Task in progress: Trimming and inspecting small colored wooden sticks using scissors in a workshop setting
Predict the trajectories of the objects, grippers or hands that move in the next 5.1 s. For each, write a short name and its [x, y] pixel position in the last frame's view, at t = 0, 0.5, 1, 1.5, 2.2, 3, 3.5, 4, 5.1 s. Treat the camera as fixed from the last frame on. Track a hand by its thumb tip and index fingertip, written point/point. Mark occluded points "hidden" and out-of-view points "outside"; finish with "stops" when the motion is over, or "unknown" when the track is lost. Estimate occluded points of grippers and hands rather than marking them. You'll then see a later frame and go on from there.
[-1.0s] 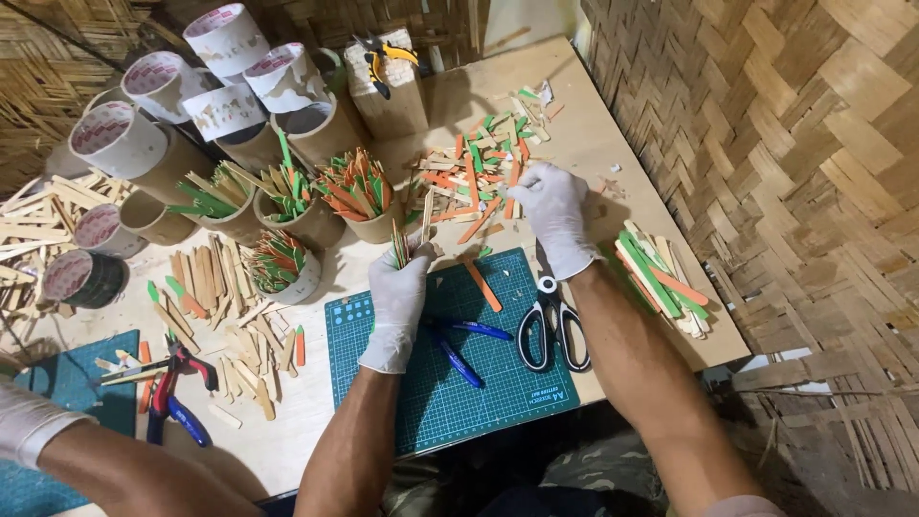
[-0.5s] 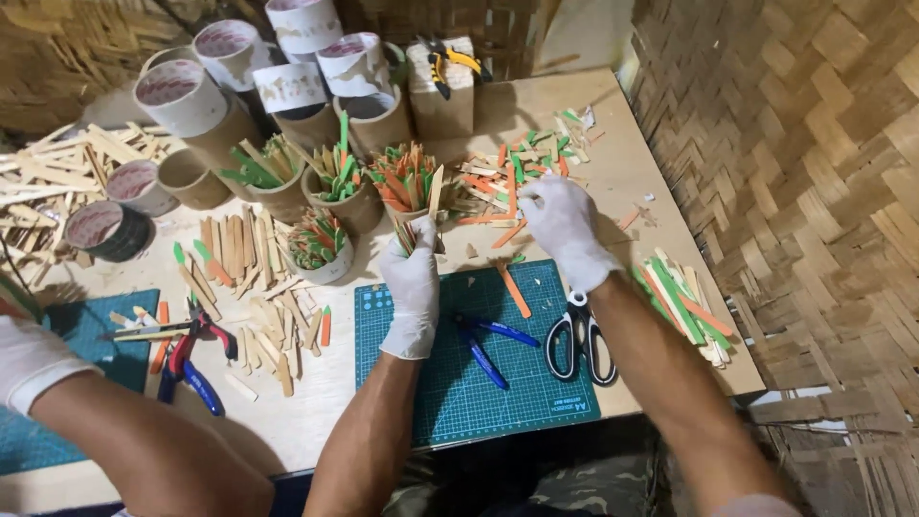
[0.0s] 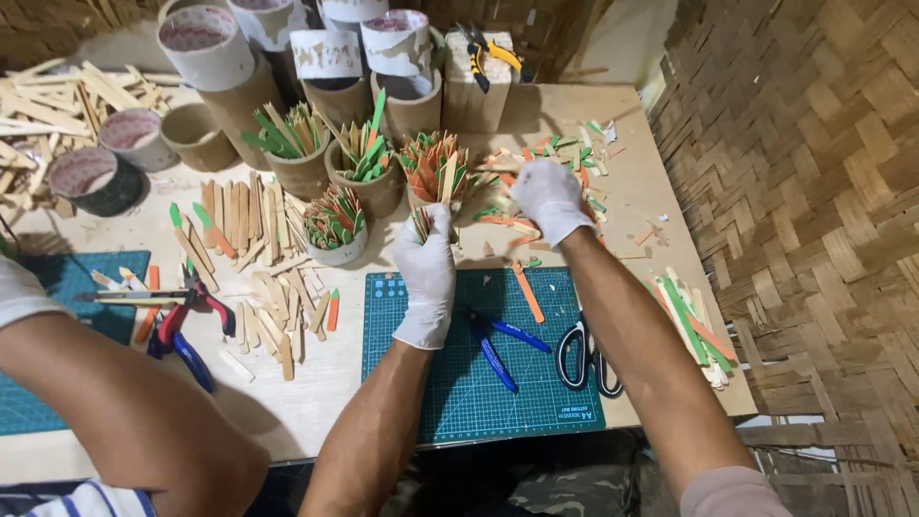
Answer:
bunch of colored wooden sticks: [422, 224] [422, 223] [426, 224] [439, 225] [460, 229] [467, 231] [464, 231] [470, 232] [485, 244]
orange wooden stick: hidden [499, 147] [510, 160] [565, 167] [531, 167] [555, 235] [539, 251] [541, 256] [553, 251]
plain wooden stick: hidden hidden hidden hidden hidden [521, 204] [504, 219] [503, 222] hidden
left hand: [448, 207]/[453, 222] [435, 206]/[445, 213] [439, 204]/[446, 211] [456, 208]/[464, 225] [478, 221]/[484, 226] [508, 226]/[502, 217] [502, 235]/[501, 238] [513, 231]/[506, 249] [528, 246]/[518, 260]
right hand: [521, 186]/[520, 190] [501, 167]/[490, 151] [516, 158]/[506, 160] [564, 155]/[566, 161] [553, 183]/[549, 172] [523, 241]/[525, 234] [505, 258]/[503, 254] [513, 261]/[513, 268] [533, 249]/[537, 242]

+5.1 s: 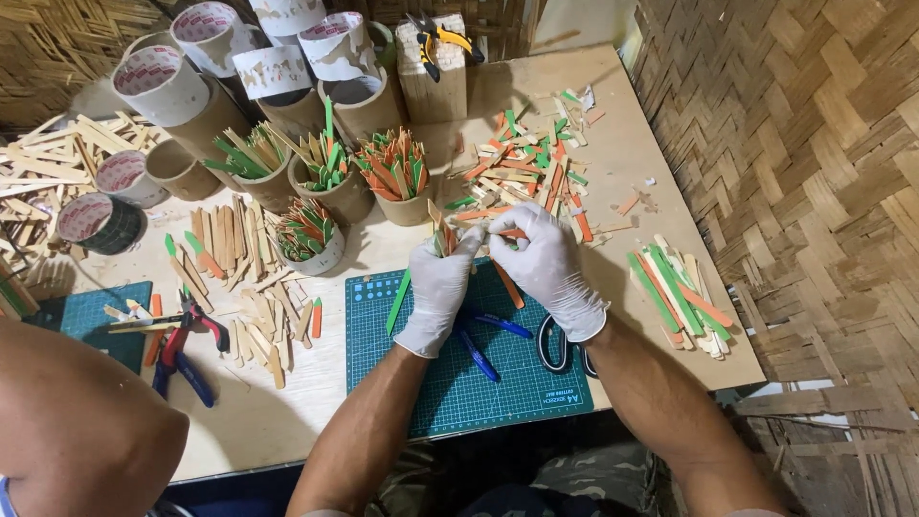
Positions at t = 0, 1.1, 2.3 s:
orange wooden stick: [510, 234] [494, 238] [481, 247]
left hand: [486, 232]/[478, 247] [477, 234]/[474, 251] [463, 229]/[465, 248]
right hand: [490, 235]/[492, 227] [498, 240]/[482, 208] [477, 238]/[477, 248]

